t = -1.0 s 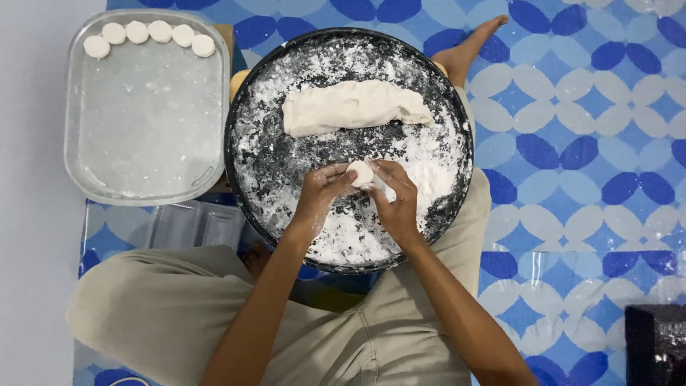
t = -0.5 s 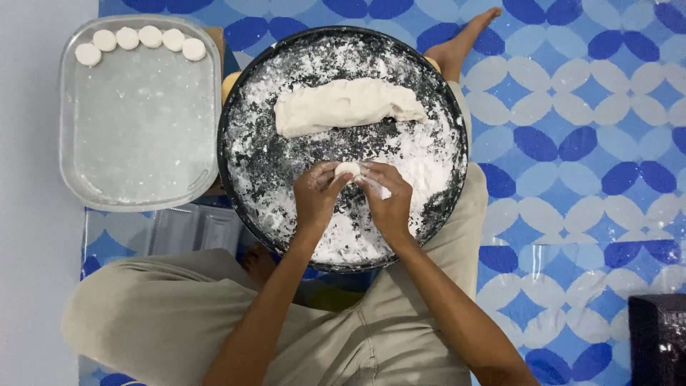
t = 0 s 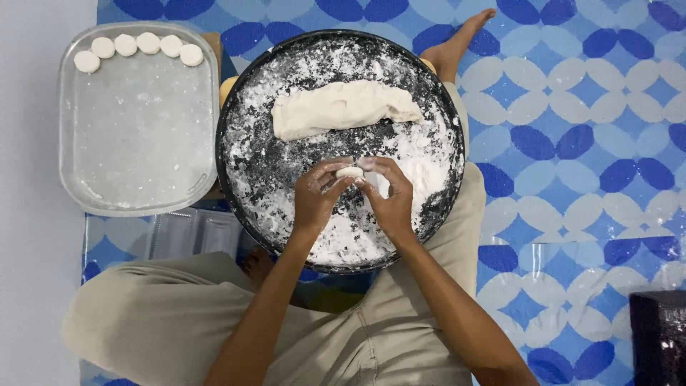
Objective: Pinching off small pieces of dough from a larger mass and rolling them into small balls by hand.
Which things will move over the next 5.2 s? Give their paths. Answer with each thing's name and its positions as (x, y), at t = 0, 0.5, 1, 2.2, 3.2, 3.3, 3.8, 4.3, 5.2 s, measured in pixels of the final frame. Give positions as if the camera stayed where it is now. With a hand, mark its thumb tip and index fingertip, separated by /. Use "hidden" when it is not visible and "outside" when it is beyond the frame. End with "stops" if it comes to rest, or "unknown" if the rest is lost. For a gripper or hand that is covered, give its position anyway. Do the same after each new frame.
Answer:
small white dough disc: (349, 173) (354, 177) (359, 173) (359, 173) (355, 176) (353, 180) (347, 184) (334, 177) (320, 169)
left hand: (357, 177)/(349, 164) (343, 175)/(343, 169) (357, 208)/(352, 180) (341, 195)/(333, 170) (337, 187)/(337, 167) (334, 188)/(335, 166) (336, 186)/(336, 176) (330, 174)/(332, 168) (319, 167)/(322, 160)
right hand: (355, 178)/(360, 163) (361, 179)/(361, 171) (396, 195)/(402, 168) (349, 200)/(354, 162) (362, 183)/(357, 168) (360, 185)/(356, 175) (352, 190)/(350, 180) (348, 178)/(342, 161) (325, 184)/(329, 156)

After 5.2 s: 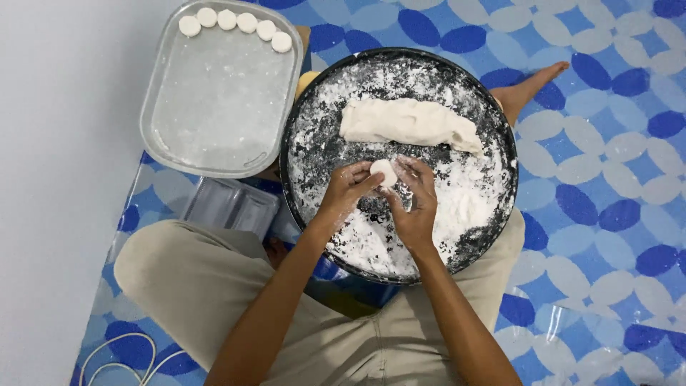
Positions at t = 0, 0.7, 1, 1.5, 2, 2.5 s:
small white dough disc: (383, 174) (389, 174) (391, 147) (354, 119) (222, 64) (179, 48)
left hand: (384, 172)/(385, 166) (387, 167)/(391, 162) (382, 143)/(384, 138) (346, 112)/(347, 112) (216, 61)/(214, 71) (168, 66)/(171, 55)
right hand: (384, 189)/(395, 164) (380, 183)/(389, 155) (388, 161)/(401, 135) (360, 124)/(362, 123) (375, 170)/(370, 160) (380, 171)/(376, 159)

